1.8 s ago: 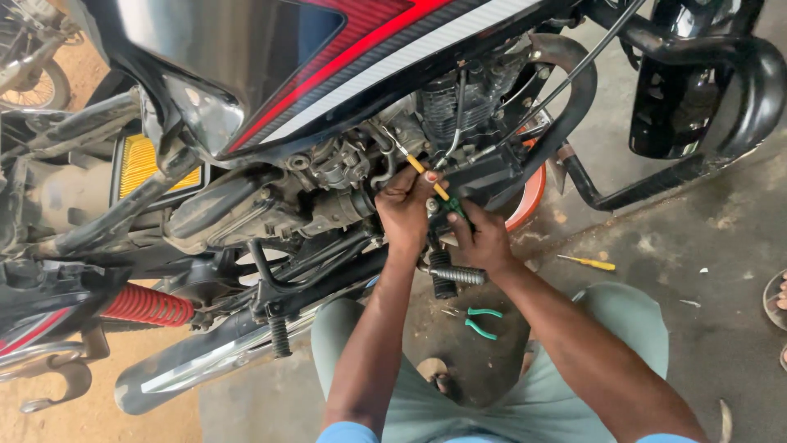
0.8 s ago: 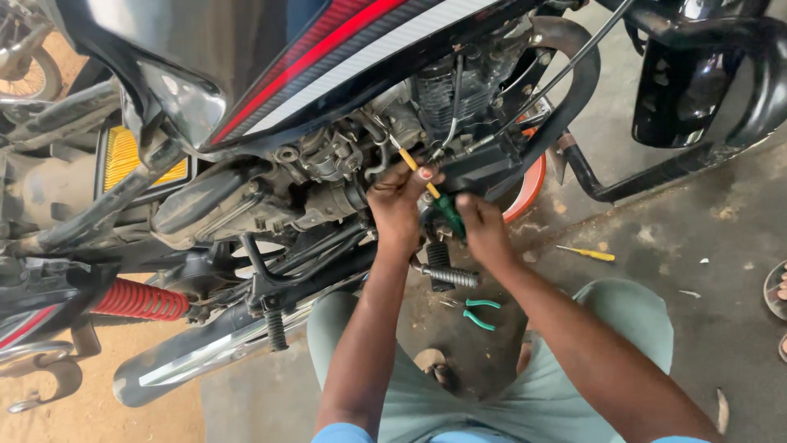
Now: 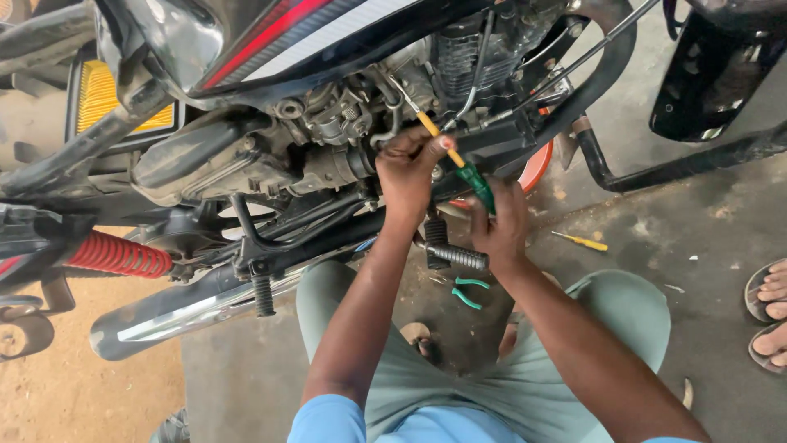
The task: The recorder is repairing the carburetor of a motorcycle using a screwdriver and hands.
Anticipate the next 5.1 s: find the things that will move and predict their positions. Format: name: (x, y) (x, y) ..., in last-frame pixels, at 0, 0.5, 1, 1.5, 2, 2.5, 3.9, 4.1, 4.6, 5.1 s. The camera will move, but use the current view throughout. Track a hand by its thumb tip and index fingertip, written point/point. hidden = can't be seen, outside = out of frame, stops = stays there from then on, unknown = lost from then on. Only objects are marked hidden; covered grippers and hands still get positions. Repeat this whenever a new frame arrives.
right hand: (472, 188)/(486, 173) (465, 191)/(481, 170) (481, 172)/(468, 185) (460, 186)/(472, 174) (469, 173)/(466, 168) (479, 159)/(459, 169) (471, 177)/(467, 192) (475, 167)/(463, 186) (474, 172)/(452, 195) (476, 170)/(470, 171)

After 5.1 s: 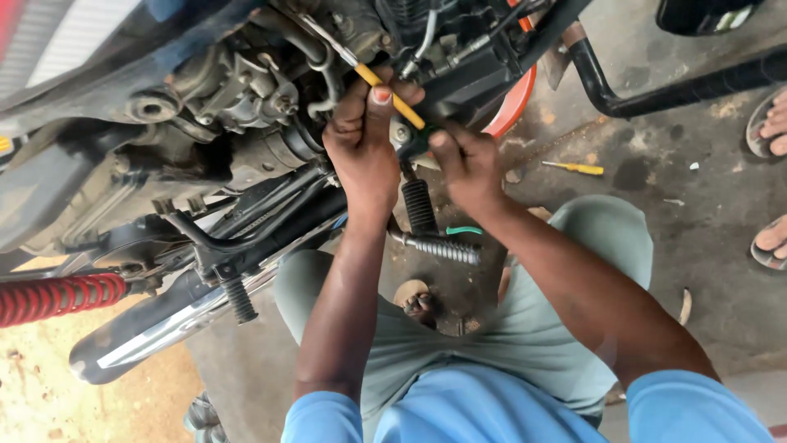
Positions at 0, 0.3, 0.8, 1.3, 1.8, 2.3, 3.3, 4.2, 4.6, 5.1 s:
green-handled screwdriver with yellow shaft: (401, 106) (397, 108) (401, 105) (407, 104) (405, 104) (402, 103) (401, 102) (413, 107) (416, 106) (421, 102)
left hand: (381, 88)/(387, 70) (381, 93)/(385, 72) (380, 87)/(389, 70) (385, 90)/(399, 81) (389, 87)/(399, 80) (388, 74)/(395, 70) (385, 80)/(402, 78) (387, 80)/(400, 73) (394, 84)/(405, 71) (401, 83)/(412, 72)
right hand: (438, 126)/(432, 128) (436, 123)/(424, 150) (435, 137)/(416, 151) (432, 142)/(443, 105) (437, 135)/(438, 120) (439, 147)/(438, 160) (442, 121)/(439, 134) (445, 130)/(441, 140) (439, 137)/(440, 121) (441, 132)/(446, 102)

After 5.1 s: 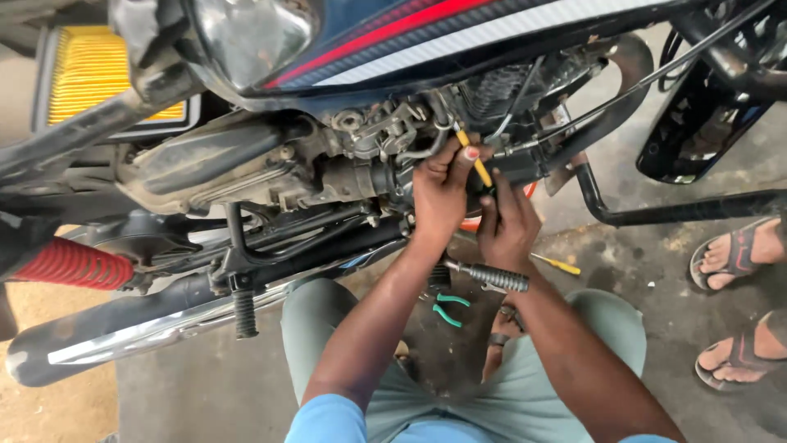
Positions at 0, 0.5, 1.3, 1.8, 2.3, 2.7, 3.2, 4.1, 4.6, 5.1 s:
green-handled screwdriver with yellow shaft: (480, 169) (469, 176) (509, 252) (474, 235) (435, 228) (420, 228) (411, 227) (417, 200) (423, 202) (423, 207)
left hand: (472, 150)/(479, 143) (461, 156)/(470, 148) (398, 185)/(408, 152) (414, 167)/(424, 130) (397, 170)/(390, 116) (391, 167)/(384, 115) (385, 168)/(379, 118) (407, 175)/(420, 154) (405, 165)/(411, 138) (405, 170)/(405, 138)
right hand: (488, 196)/(497, 173) (480, 204)/(473, 190) (538, 326)/(550, 278) (496, 318)/(512, 282) (458, 307)/(463, 271) (436, 302)/(442, 270) (425, 300)/(436, 266) (431, 248)/(444, 221) (458, 234)/(450, 221) (446, 255)/(450, 229)

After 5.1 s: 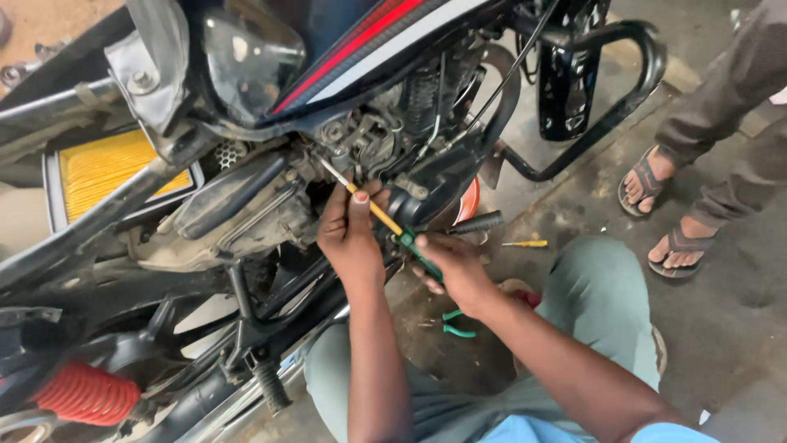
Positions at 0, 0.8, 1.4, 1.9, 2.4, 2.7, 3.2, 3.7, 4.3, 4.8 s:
green-handled screwdriver with yellow shaft: (384, 218) (389, 218) (381, 223) (377, 235) (515, 180) (471, 156) (446, 148) (427, 151) (433, 132) (445, 143)
left hand: (357, 191)/(349, 172) (359, 189)/(332, 160) (350, 191)/(324, 162) (347, 195)/(325, 165) (393, 177)/(377, 155) (424, 168)/(403, 142) (396, 172)/(381, 152) (397, 173)/(382, 154) (403, 173)/(400, 162) (435, 138)/(449, 136)
right hand: (417, 248)/(412, 231) (413, 251)/(412, 228) (414, 255)/(403, 241) (403, 254)/(394, 236) (541, 224)/(534, 190) (506, 178)/(499, 151) (476, 170)/(469, 143) (460, 179)/(445, 145) (469, 162)/(453, 125) (466, 152)/(471, 131)

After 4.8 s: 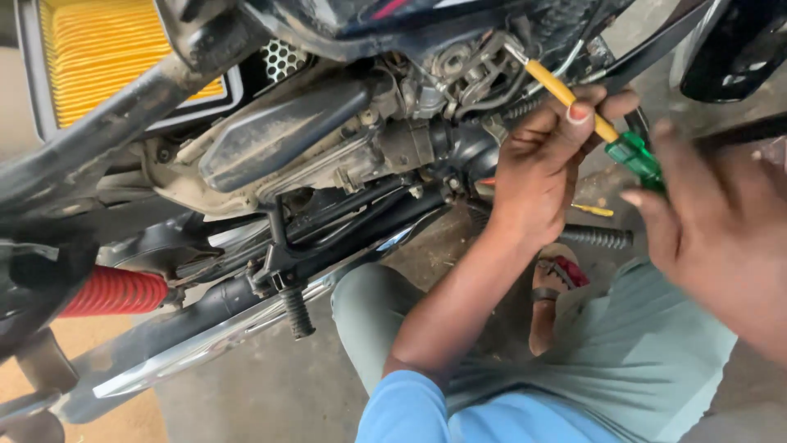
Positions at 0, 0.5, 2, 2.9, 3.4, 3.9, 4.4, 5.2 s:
green-handled screwdriver with yellow shaft: (600, 126) (577, 133) (609, 145) hidden hidden hidden hidden hidden
throttle cable with bent metal end: (574, 53) (574, 53) (574, 53) (574, 53) (574, 53) (594, 48) (598, 61) (580, 39)
left hand: (582, 110)/(600, 110) (537, 126)/(553, 109) (454, 119)/(452, 97) (465, 170)/(453, 135) (427, 175)/(422, 168) (359, 174)/(365, 170) (367, 165)/(362, 161) (452, 115)/(444, 99)
right hand: (645, 161)/(660, 127) (626, 161)/(601, 192) (636, 183)/(629, 165) (702, 216)/(697, 204) (520, 115)/(517, 96) (594, 58)/(614, 41) (580, 68)/(584, 61) (571, 73)/(559, 6)

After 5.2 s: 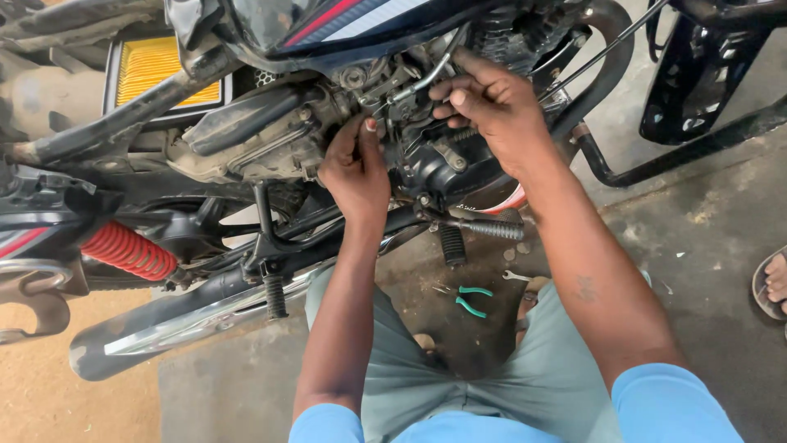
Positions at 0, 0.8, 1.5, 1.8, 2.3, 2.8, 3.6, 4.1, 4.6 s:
throttle cable with bent metal end: (437, 70) (436, 105) (441, 111) (428, 112) (414, 114) (399, 116) (417, 46) (399, 46) (394, 45)
left hand: (370, 124)/(369, 115) (393, 131)/(398, 128) (416, 135)/(427, 127) (417, 127)/(427, 123) (408, 125)/(419, 122) (404, 129)/(416, 127) (425, 110)/(410, 93) (418, 88)/(403, 75) (416, 83)/(399, 75)
right hand: (452, 95)/(448, 53) (437, 138)/(410, 115) (454, 151)/(432, 126) (444, 150)/(424, 135) (434, 150)/(414, 132) (427, 148)/(407, 134) (454, 54)/(458, 49) (440, 37)/(442, 38) (426, 63)/(435, 38)

